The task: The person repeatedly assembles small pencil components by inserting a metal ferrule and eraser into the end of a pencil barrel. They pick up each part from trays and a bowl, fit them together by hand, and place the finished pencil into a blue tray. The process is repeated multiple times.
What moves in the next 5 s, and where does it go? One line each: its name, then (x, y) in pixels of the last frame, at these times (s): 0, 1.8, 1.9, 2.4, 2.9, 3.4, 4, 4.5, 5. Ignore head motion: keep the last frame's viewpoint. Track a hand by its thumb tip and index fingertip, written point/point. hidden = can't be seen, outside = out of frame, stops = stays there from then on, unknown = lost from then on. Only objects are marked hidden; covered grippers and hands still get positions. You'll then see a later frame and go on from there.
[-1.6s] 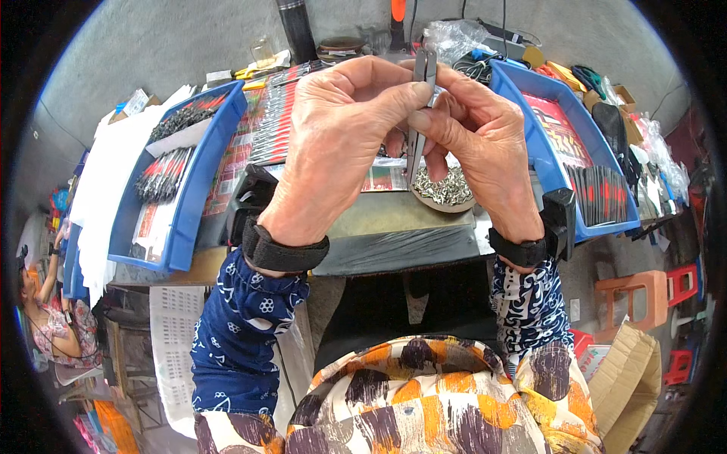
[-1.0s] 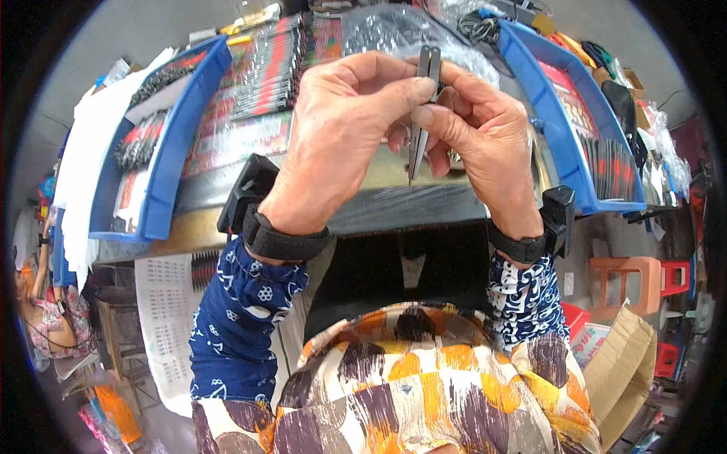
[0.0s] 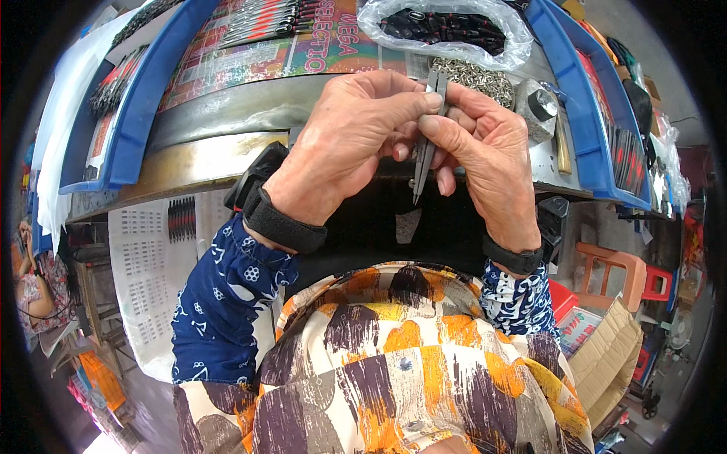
pair of grey and red metal compass legs: (428, 131) (513, 126) (517, 124) (553, 57) (558, 56) (559, 61) (556, 63) (550, 78) (552, 84)
small hammer with wooden handle: (561, 138) (561, 138) (561, 138) (551, 111) (547, 107) (547, 107) (548, 106) (595, 111) (647, 123)
left hand: (435, 92)/(429, 101) (524, 122)/(519, 121) (529, 120)/(524, 119) (568, 74)/(564, 72) (571, 73)/(567, 69) (569, 80)/(567, 76) (567, 83)/(565, 77) (558, 96)/(553, 92) (559, 98)/(549, 94)
right hand: (427, 114)/(416, 96) (510, 153)/(518, 99) (517, 152)/(523, 101) (548, 145)/(553, 140) (541, 146)/(553, 134) (541, 144)/(551, 133) (544, 143)/(552, 133) (592, 143)/(604, 129) (650, 165)/(661, 145)

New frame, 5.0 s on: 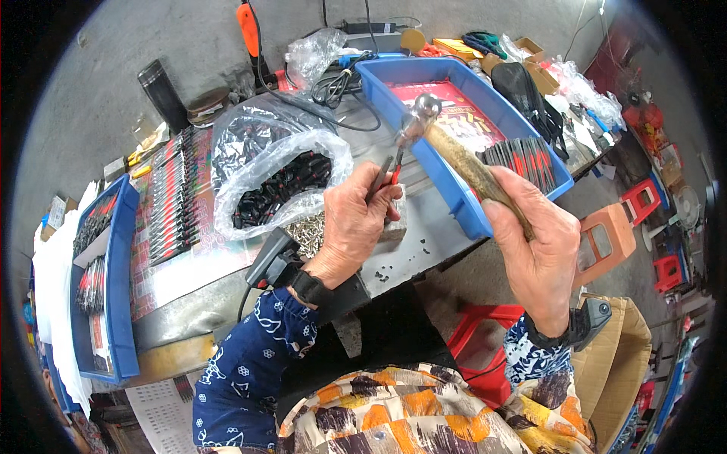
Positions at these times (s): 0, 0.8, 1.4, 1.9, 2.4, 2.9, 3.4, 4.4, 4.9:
pair of grey and red metal compass legs: (386, 177) (387, 178) (386, 179) (359, 161) (329, 220) (329, 295) (328, 296) (317, 340) (316, 339)
small hammer with wooden handle: (466, 165) (468, 155) (467, 156) (429, 182) (413, 187) (416, 211) stops
left hand: (399, 186)/(388, 189) (397, 190)/(387, 194) (398, 189)/(387, 193) (374, 164)/(374, 162) (338, 222)/(337, 220) (341, 303)/(341, 297) (309, 314)/(317, 306) (308, 333)/(309, 322) (307, 334)/(306, 325)
right hand: (495, 205)/(502, 166) (503, 201)/(503, 165) (497, 197)/(498, 166) (443, 209)/(451, 184) (429, 209)/(432, 195) (335, 288)/(334, 283) (332, 293)/(340, 287) (316, 344)/(304, 301) (316, 345)/(304, 300)

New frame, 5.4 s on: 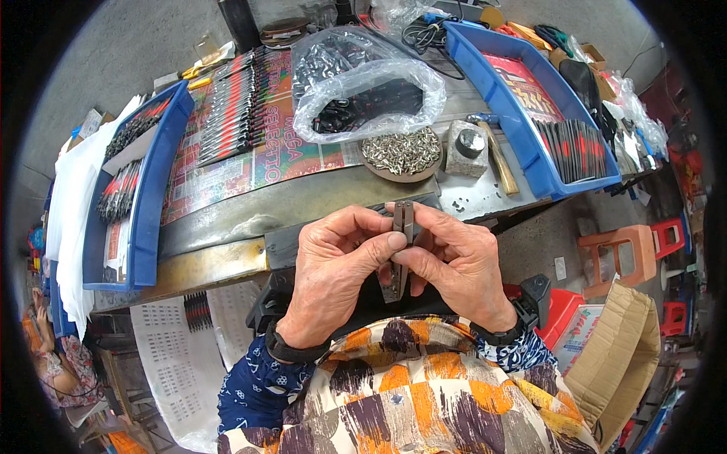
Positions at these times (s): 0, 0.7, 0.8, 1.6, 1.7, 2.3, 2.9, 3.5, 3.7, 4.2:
pair of grey and red metal compass legs: (401, 246) (401, 246) (401, 246) (390, 131) (385, 114) (383, 102) (373, 235) (358, 216) (356, 216) (336, 218)
left hand: (395, 236)/(394, 228) (396, 237)/(397, 230) (397, 236)/(395, 230) (386, 105)/(386, 98) (383, 85)/(383, 78) (384, 72)/(381, 65) (378, 212)/(376, 205) (376, 218)/(369, 203) (372, 219)/(365, 204) (345, 219)/(341, 205)
right hand: (398, 254)/(394, 203) (399, 254)/(394, 202) (399, 254)/(394, 202) (379, 135)/(370, 80) (375, 117)/(364, 65) (372, 106)/(361, 55) (388, 195)/(379, 177) (381, 201)/(380, 190) (376, 200)/(374, 190) (404, 103)/(403, 94)

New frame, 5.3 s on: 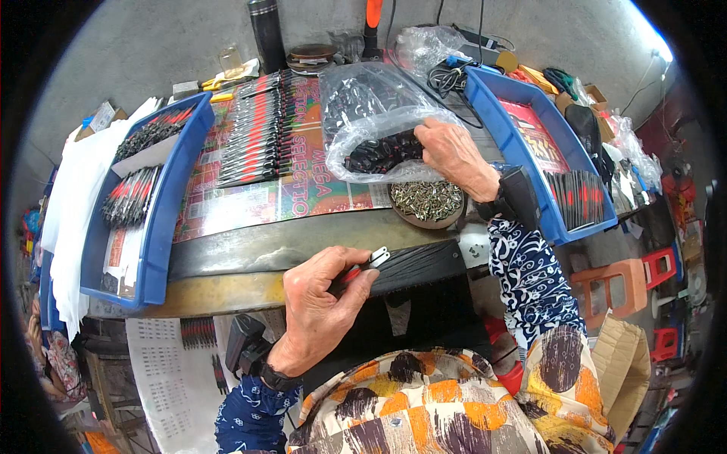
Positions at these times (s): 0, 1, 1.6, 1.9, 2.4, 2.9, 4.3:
pair of grey and red metal compass legs: (360, 269) (388, 305) (392, 311) (393, 322) (386, 335) (377, 347) (388, 330)
black plastic compass head: hidden (436, 278) (428, 290) (418, 307) (411, 324) (402, 336) (411, 318)
left hand: (368, 272)/(365, 260) (395, 309)/(395, 291) (399, 315)/(400, 298) (397, 324)/(401, 308) (392, 338)/(394, 322) (385, 346)/(385, 332) (392, 329)/(396, 314)
right hand: (429, 142)/(427, 138) (433, 283)/(427, 267) (429, 293)/(419, 281) (421, 312)/(412, 301) (409, 332)/(405, 316) (404, 342)/(400, 325) (412, 325)/(407, 307)

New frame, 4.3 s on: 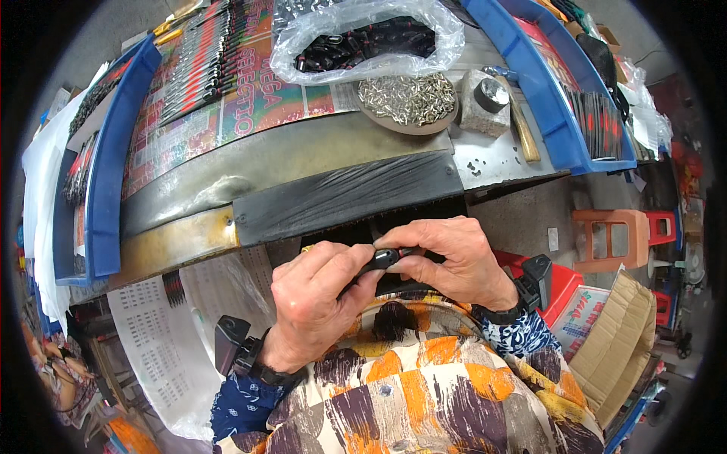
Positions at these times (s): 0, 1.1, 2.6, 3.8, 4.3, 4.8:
pair of grey and red metal compass legs: (359, 274) (367, 267) (327, 252) (358, 250) hidden hidden
black plastic compass head: (390, 257) (393, 253) (365, 229) (375, 237) (370, 236) (379, 237)
left hand: (365, 271)/(368, 252) (376, 267)/(373, 246) (343, 250)/(336, 230) (361, 257)/(361, 235) (355, 253)/(360, 231) (361, 249)/(365, 227)
right hand: (391, 266)/(384, 242) (399, 259)/(389, 239) (423, 151)/(424, 140) (388, 228)/(392, 217) (395, 252)/(384, 223) (383, 232)/(391, 215)

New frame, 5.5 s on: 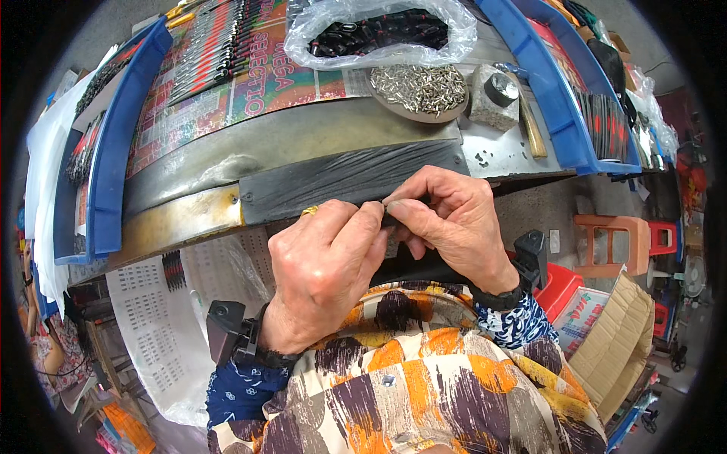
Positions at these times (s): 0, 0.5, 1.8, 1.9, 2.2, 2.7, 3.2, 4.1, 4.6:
pair of grey and red metal compass legs: hidden hidden hidden hidden (355, 195) (348, 197) (340, 211) (356, 224) (361, 224)
black plastic compass head: (389, 217) (391, 214) (398, 204) (398, 202) (378, 183) (371, 184) (373, 190) (387, 204) (390, 201)
left hand: (370, 230)/(376, 208) (375, 231)/(378, 205) (380, 219)/(384, 196) (380, 218)/(384, 194) (358, 207)/(357, 183) (349, 208)/(347, 185) (352, 212)/(347, 191) (371, 224)/(368, 204) (375, 222)/(373, 201)
right hand: (393, 203)/(391, 208) (401, 194)/(393, 205) (406, 187)/(403, 192) (409, 184)/(405, 188) (445, 131)/(451, 116) (434, 128)/(443, 118) (438, 125)/(440, 117) (406, 199)/(416, 188) (404, 194)/(414, 186)

